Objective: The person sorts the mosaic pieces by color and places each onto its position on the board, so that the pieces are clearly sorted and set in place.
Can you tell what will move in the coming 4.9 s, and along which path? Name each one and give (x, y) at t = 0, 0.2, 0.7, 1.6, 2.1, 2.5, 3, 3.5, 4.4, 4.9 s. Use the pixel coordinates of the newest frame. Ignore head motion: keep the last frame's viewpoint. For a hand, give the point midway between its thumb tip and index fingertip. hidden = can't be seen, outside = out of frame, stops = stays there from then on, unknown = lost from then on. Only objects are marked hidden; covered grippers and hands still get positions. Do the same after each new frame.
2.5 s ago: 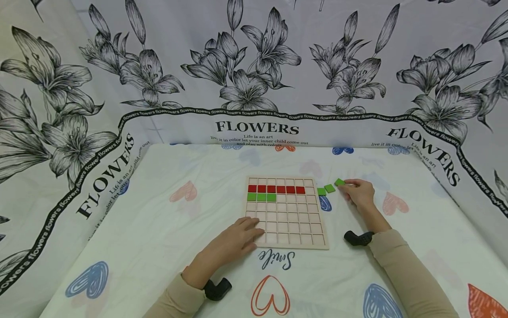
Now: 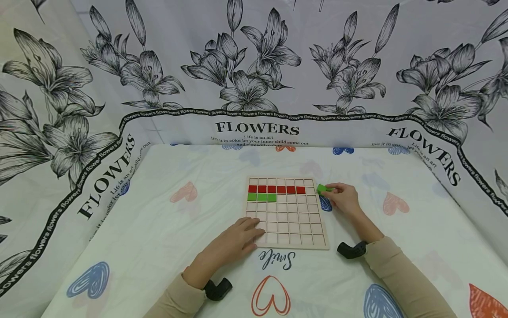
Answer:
green square mosaic tile: (321, 188) (318, 190) (314, 191) (308, 192) (305, 193) (301, 193) (297, 193) (293, 193) (287, 196) (284, 196)
right hand: (320, 190) (316, 191) (312, 194) (306, 194) (302, 194) (299, 194) (294, 195) (290, 195) (284, 198) (280, 198)

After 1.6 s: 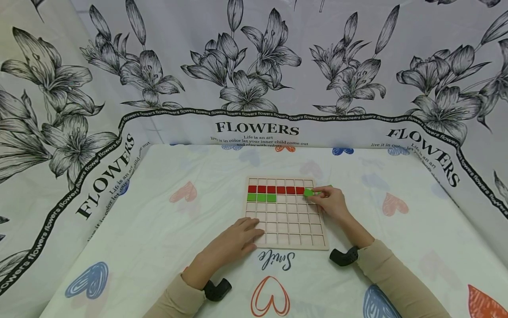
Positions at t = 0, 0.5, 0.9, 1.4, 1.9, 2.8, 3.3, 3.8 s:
green square mosaic tile: (308, 193) (304, 193) (301, 194) (297, 194) (293, 194) (287, 196) (284, 197) (282, 198)
right hand: (306, 195) (302, 194) (299, 195) (294, 195) (289, 196) (284, 198) (280, 199) (279, 199)

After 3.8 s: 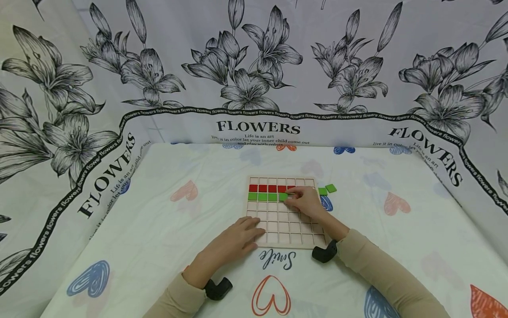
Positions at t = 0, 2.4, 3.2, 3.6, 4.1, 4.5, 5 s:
right hand: (280, 198) (284, 196) (295, 195) (302, 193) (310, 190) (317, 189) (324, 187)

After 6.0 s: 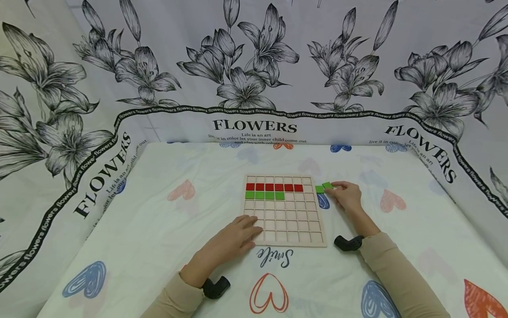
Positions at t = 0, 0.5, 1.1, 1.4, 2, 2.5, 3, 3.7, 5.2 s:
green square mosaic tile: (327, 185) (327, 186) (327, 184) (326, 184) (323, 185) (318, 187) (313, 187) (306, 190) (293, 193)
right hand: (325, 187) (325, 188) (326, 187) (324, 186) (321, 187) (315, 188) (311, 189) (303, 191) (290, 195)

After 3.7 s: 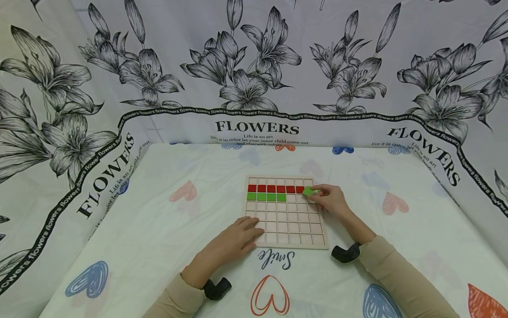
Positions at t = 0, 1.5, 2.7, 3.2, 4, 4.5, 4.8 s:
green square mosaic tile: (308, 192) (295, 195) (291, 198) stops
right hand: (305, 193) (291, 196) (289, 198) (288, 197) (290, 198) (298, 195) (302, 193)

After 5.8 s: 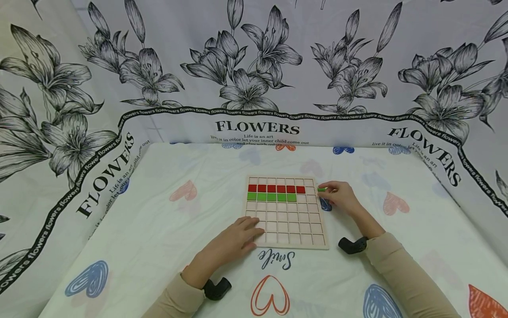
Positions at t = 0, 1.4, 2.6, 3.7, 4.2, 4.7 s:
green square mosaic tile: (321, 190) (322, 191) (318, 192) (304, 197) (302, 197) hidden
right hand: (314, 192) (320, 191) (318, 193) (303, 199) (301, 199) unknown

